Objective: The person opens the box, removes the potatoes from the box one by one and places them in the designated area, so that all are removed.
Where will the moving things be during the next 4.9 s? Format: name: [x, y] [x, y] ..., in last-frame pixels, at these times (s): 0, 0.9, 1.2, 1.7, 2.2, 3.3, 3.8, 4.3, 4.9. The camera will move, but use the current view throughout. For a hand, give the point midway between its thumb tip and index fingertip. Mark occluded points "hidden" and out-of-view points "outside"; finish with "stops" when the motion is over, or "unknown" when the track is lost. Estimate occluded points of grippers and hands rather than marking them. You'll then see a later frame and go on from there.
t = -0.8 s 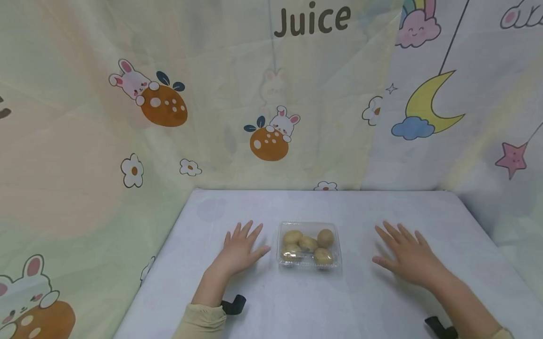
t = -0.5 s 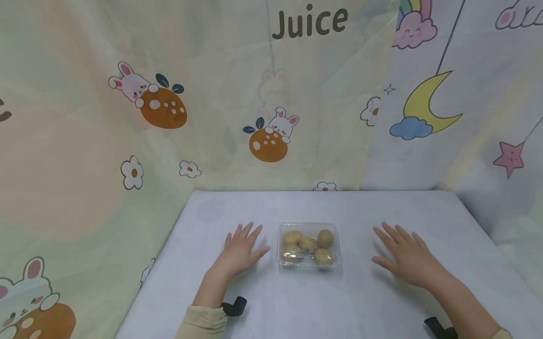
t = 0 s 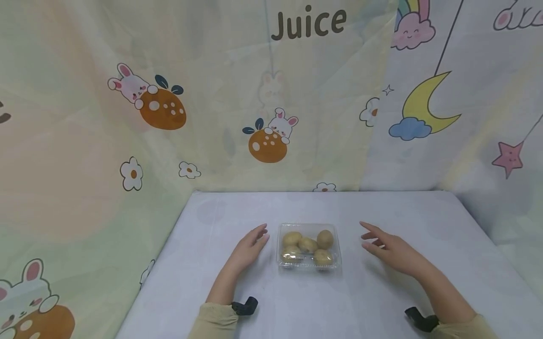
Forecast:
left hand: [269, 231] [281, 240] [281, 243] [281, 244] [281, 245] [280, 238] stops
right hand: [365, 235] [339, 236] [338, 238] [338, 238] [338, 238] [338, 238] stops

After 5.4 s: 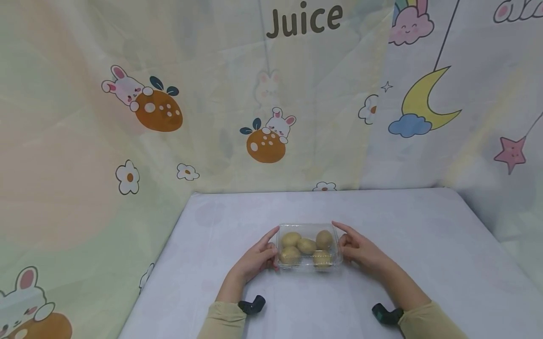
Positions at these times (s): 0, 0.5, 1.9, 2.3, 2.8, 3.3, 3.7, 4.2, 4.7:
clear plastic box's hinged lid: [308, 241] [308, 234] [306, 202] [306, 203] [306, 207] stops
right hand: [338, 239] [339, 237] [333, 204] [333, 201] [332, 207] [332, 212] [332, 213] [326, 210] [311, 234]

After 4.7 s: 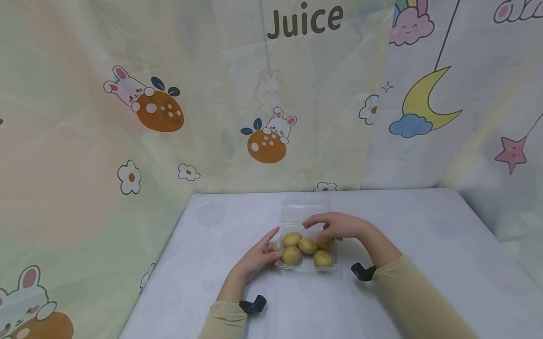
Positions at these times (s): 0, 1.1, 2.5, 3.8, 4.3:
round brownish potato: [325, 242] [325, 240] [328, 229] [356, 222] [365, 224]
right hand: [312, 234] [323, 239] [328, 229] [357, 223] [366, 224]

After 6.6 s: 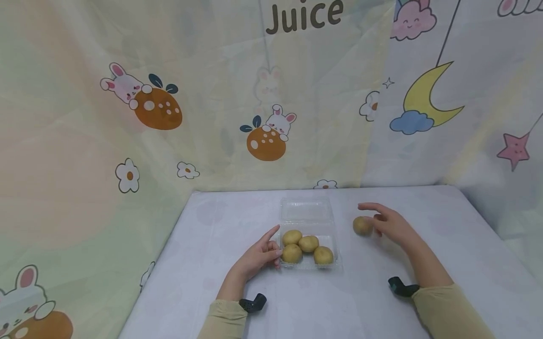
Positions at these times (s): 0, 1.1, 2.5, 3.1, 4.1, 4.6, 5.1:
right hand: [362, 214] [313, 238] [310, 242] [315, 242] stops

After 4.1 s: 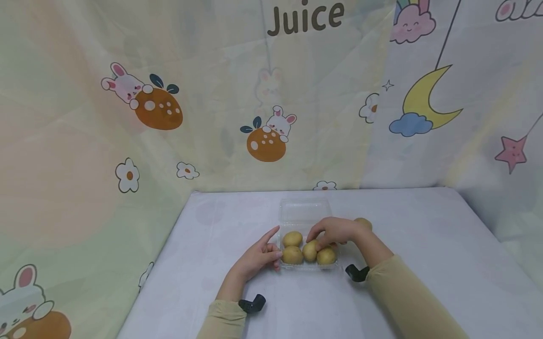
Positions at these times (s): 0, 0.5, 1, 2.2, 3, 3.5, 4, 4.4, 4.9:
oblong yellow potato: [311, 250] [312, 251] [312, 247] [345, 225] [379, 221] [385, 226] stops
right hand: [314, 248] [314, 248] [314, 245] [351, 224] [388, 221] [394, 224] [393, 227] [391, 229] [390, 231]

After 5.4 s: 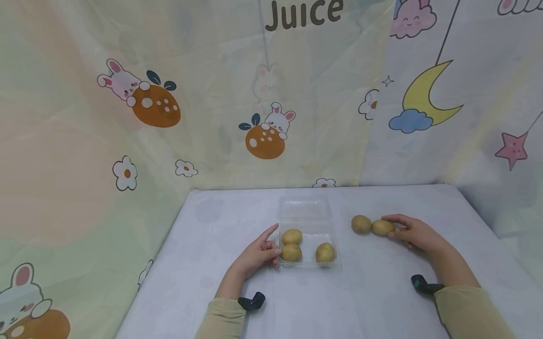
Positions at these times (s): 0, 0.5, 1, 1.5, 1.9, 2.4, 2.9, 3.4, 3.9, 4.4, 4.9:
round yellow potato: [325, 252] [325, 252] [325, 252] [325, 252] [325, 252] [325, 252] [325, 253] [325, 253] [323, 250] [324, 243] [329, 235]
right hand: [388, 227] [392, 221] [369, 222] [340, 231] [328, 238] [325, 246] [324, 253] [325, 254] [324, 253] [325, 243] [330, 235]

